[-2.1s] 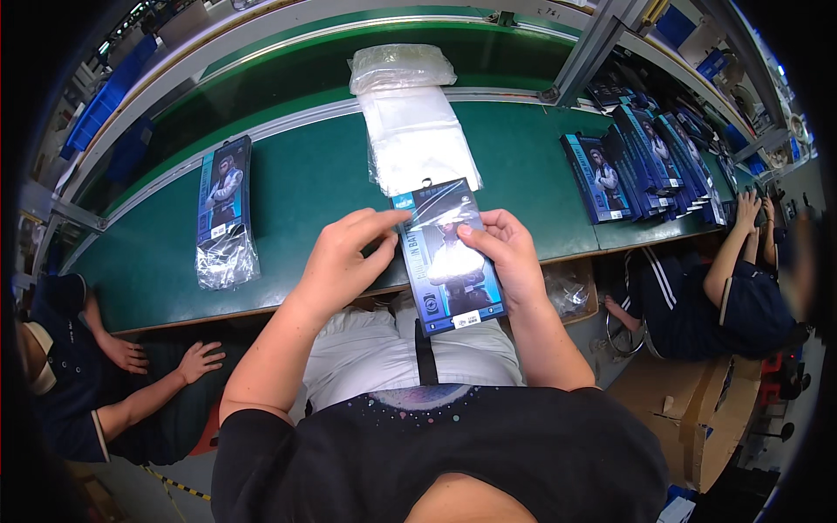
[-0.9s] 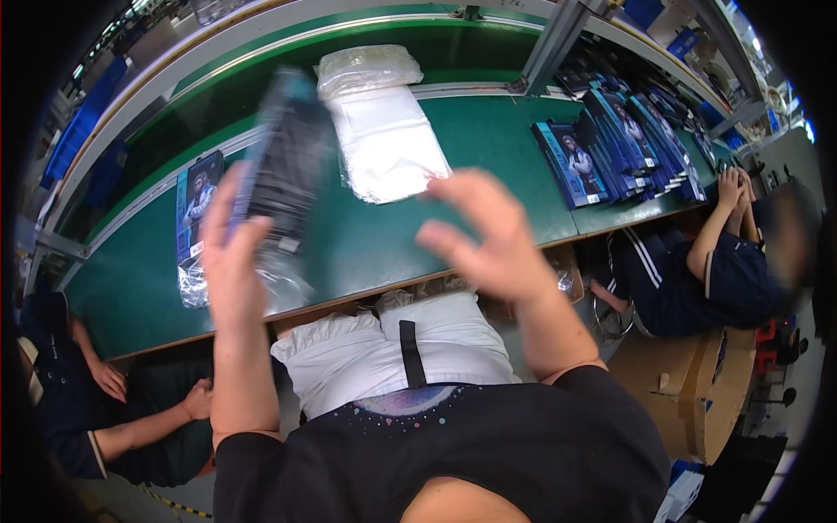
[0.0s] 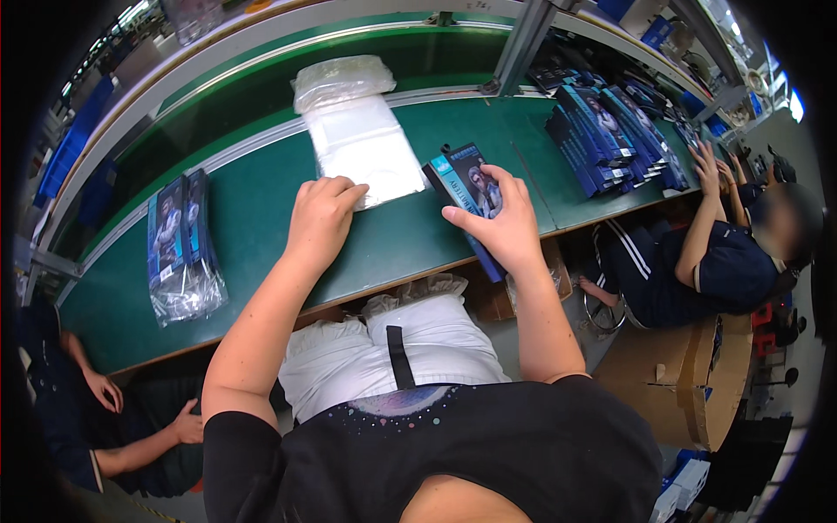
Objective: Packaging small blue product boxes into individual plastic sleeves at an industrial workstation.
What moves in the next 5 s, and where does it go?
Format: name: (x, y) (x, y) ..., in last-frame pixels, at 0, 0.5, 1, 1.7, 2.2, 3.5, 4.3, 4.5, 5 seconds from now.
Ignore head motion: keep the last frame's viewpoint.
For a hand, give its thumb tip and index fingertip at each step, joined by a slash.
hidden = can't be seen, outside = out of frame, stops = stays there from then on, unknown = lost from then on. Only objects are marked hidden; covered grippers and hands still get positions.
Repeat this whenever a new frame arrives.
blue product box: (475, 204) (423, 242) (426, 257) (404, 230) (384, 244) (177, 241) (153, 273) stops
blue product box: hidden hidden hidden hidden hidden (634, 119) (590, 111) (559, 99) (544, 87)
blue product box: hidden hidden hidden hidden hidden (593, 126) (538, 122) (503, 121) (496, 117)
stacked bunch of blue product boxes: (607, 140) (607, 140) (607, 140) (607, 140) (607, 140) (607, 140) (561, 142) (529, 138) (511, 136)
clear plastic sleeve: (369, 157) (372, 153) (368, 156) (364, 159) (365, 198) (179, 254) (164, 270) stops
left hand: (348, 203)/(364, 190) (354, 198)/(355, 185) (354, 187)/(358, 175) (340, 194)/(348, 183) (337, 191)/(334, 180) (210, 245)/(183, 237) (255, 206)/(235, 182) (328, 224)/(330, 194) (352, 207)/(367, 191)
right hand: (451, 211)/(489, 168) (435, 205)/(418, 199) (437, 223)/(410, 206) (408, 200)/(405, 175) (397, 218)/(407, 224) (688, 184)/(690, 191) (632, 169)/(614, 157) (615, 156)/(593, 146) (545, 107)/(567, 72)

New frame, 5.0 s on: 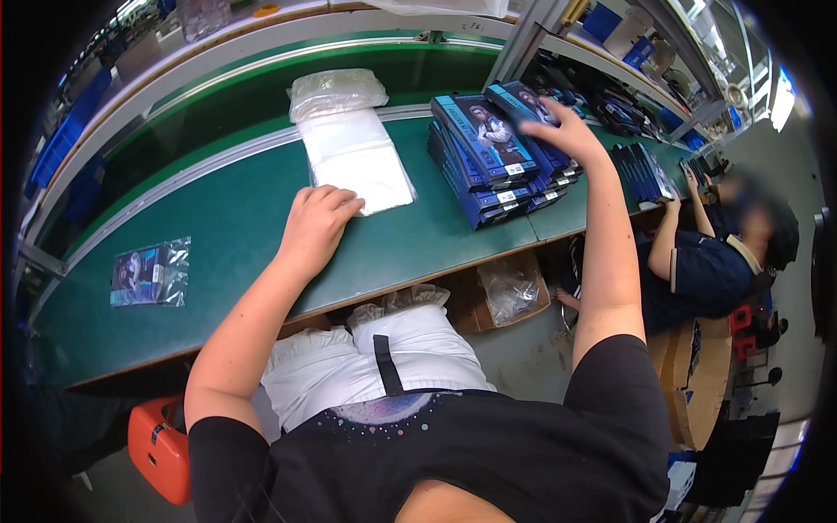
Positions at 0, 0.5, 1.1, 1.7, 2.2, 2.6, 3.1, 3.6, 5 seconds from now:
blue product box: (526, 107) (465, 191) (402, 256) (393, 259) (389, 254) (327, 243) (377, 259) (129, 280) (170, 259)
clear plastic sleeve: (360, 167) (356, 168) (356, 174) (359, 182) (368, 203) (316, 231) (359, 288) (146, 277) (172, 278)
left hand: (343, 218)/(357, 203) (348, 200)/(352, 186) (326, 200)/(330, 198) (322, 223)/(339, 201) (344, 246)/(350, 218) (285, 200)/(307, 197) (329, 235)/(384, 252) (150, 251)/(119, 260) (312, 237)/(320, 204)
right hand: (527, 126)/(548, 93) (486, 174)/(430, 189) (409, 229)/(386, 203) (404, 236)/(399, 205) (406, 232)/(415, 230) (387, 320)/(376, 224) (344, 299)/(316, 283) (349, 306)/(331, 256) (522, 136)/(563, 119)

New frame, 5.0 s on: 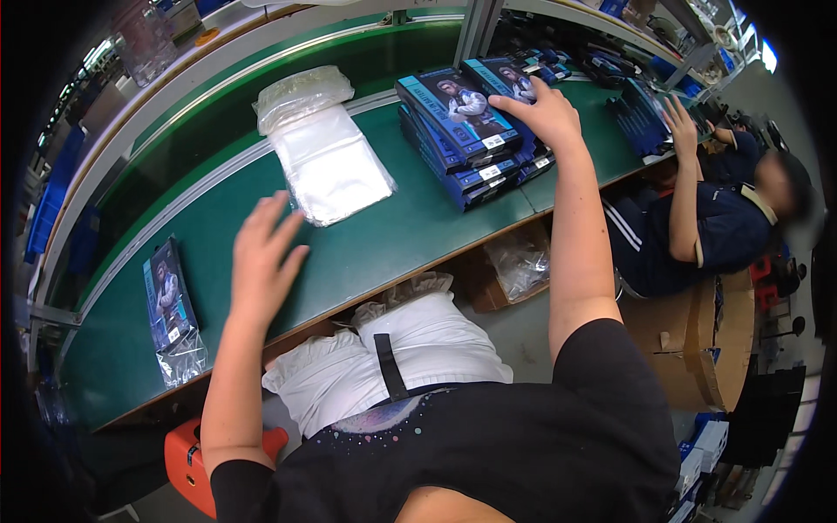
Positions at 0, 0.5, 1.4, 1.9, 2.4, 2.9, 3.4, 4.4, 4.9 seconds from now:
blue product box: (513, 89) (473, 165) (372, 250) (351, 254) (315, 149) (314, 274) (156, 293) stops
blue product box: (458, 112) (458, 112) (458, 112) (458, 112) (458, 112) (458, 112) (458, 112) (447, 188) (370, 252)
clear plastic sleeve: (335, 167) (329, 171) (325, 174) (327, 196) (328, 171) (305, 291) (166, 312) stops
left hand: (296, 248)/(297, 213) (320, 214)/(325, 196) (303, 223)/(315, 204) (306, 221)/(316, 209) (338, 275)/(390, 252) (258, 298)/(278, 252) (167, 303)/(155, 272) (322, 209)/(327, 191) (313, 210)/(317, 197)
right hand: (501, 104)/(544, 78) (517, 147)/(420, 160) (373, 229)/(372, 188) (365, 239)/(376, 250) (396, 181)/(398, 135) (318, 387)/(254, 336) (389, 189)/(372, 149) (457, 157)/(395, 180) (378, 225)/(345, 205)

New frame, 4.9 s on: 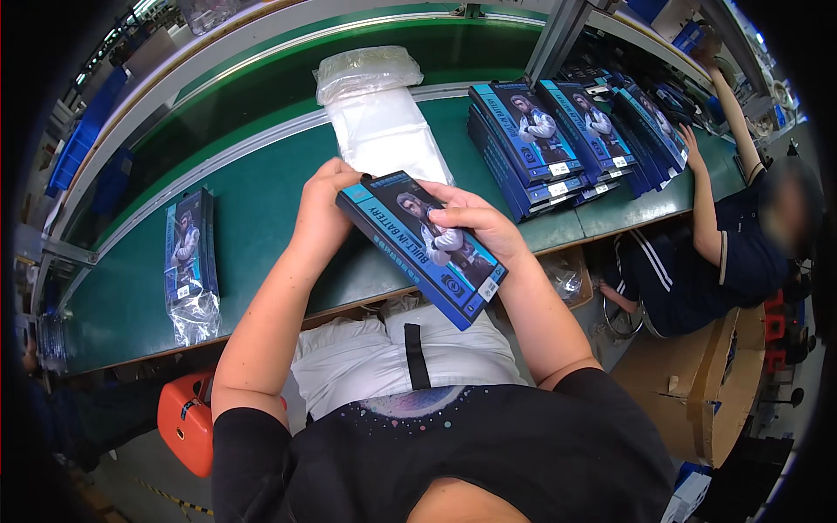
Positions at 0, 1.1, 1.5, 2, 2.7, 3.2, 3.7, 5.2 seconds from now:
blue product box: (422, 247) (420, 247) (413, 257) (360, 238) (426, 243) (178, 229) (184, 250) (184, 250)
blue product box: (526, 129) (526, 129) (526, 129) (526, 129) (526, 129) (526, 129) (519, 126) (432, 247)
clear plastic sleeve: (390, 150) (387, 170) (384, 184) (346, 212) (408, 264) (181, 245) (188, 271) (188, 271)
left hand: (367, 192)/(374, 179) (362, 228)/(375, 203) (360, 213)/(348, 209) (322, 216)/(342, 196) (343, 296)/(368, 251) (178, 278)/(156, 241) (317, 234)/(319, 195) (367, 194)/(373, 184)
right hand: (437, 222)/(403, 193) (423, 234)/(435, 164) (422, 244)/(427, 195) (409, 311)/(412, 191) (359, 379)/(317, 330) (482, 180)/(472, 174) (488, 139)/(531, 104) (442, 211)/(415, 189)

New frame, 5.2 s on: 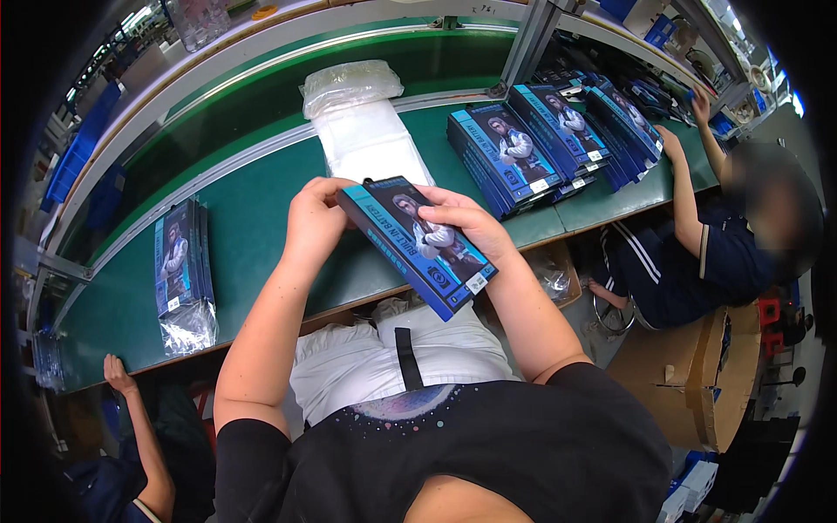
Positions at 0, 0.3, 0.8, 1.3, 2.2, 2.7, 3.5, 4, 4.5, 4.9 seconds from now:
blue product box: (418, 246) (429, 253) (405, 269) (414, 258) (408, 275) (397, 256) (497, 263) (373, 247) (253, 236) (246, 238)
clear plastic sleeve: (374, 157) (378, 161) (376, 158) (374, 171) (381, 185) (385, 188) (461, 268) (358, 259) (252, 245) (244, 259)
left hand: (354, 200)/(360, 189) (347, 204)/(353, 197) (351, 199)/(353, 198) (348, 225)/(354, 217) (337, 235)/(341, 224) (335, 222)/(328, 207) (348, 241)/(403, 260) (315, 294)/(326, 240) (249, 272)/(232, 246) (303, 246)/(301, 218)
right hand: (426, 211)/(400, 192) (430, 226)/(420, 195) (415, 235)/(383, 216) (418, 228)/(417, 195) (410, 246)/(419, 215) (403, 240)/(417, 248) (453, 236)/(438, 227) (456, 194)/(453, 183) (518, 136)/(503, 145) (527, 102)/(570, 85)

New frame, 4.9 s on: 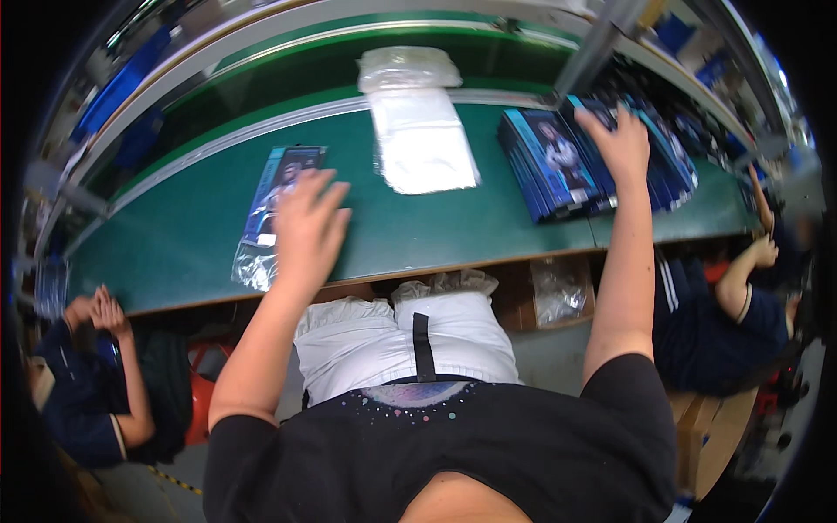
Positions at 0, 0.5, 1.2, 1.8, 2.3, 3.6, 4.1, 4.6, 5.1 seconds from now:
blue product box: (604, 137) (601, 167) (447, 231) (448, 229) (419, 244) (293, 174) (285, 180) stops
blue product box: (552, 157) (552, 157) (552, 157) (552, 157) (552, 157) (552, 157) (535, 170) (459, 234) (467, 248)
clear plastic sleeve: (424, 144) (424, 144) (421, 139) (421, 144) (385, 162) (284, 201) (278, 205) stops
left hand: (339, 215)/(342, 187) (412, 190)/(421, 177) (397, 174)/(400, 166) (391, 180)/(402, 165) (384, 175)/(399, 178) (306, 206)/(293, 173) (402, 186)/(414, 174) (406, 177)/(414, 165) (394, 186)/(411, 176)
right hand: (577, 116)/(619, 107) (631, 146)/(586, 120) (458, 197)/(431, 179) (458, 200)/(463, 175) (431, 232)/(435, 223) (532, 134)/(555, 105) (513, 186)/(551, 142) (476, 210)/(450, 189) (483, 219)/(453, 193)

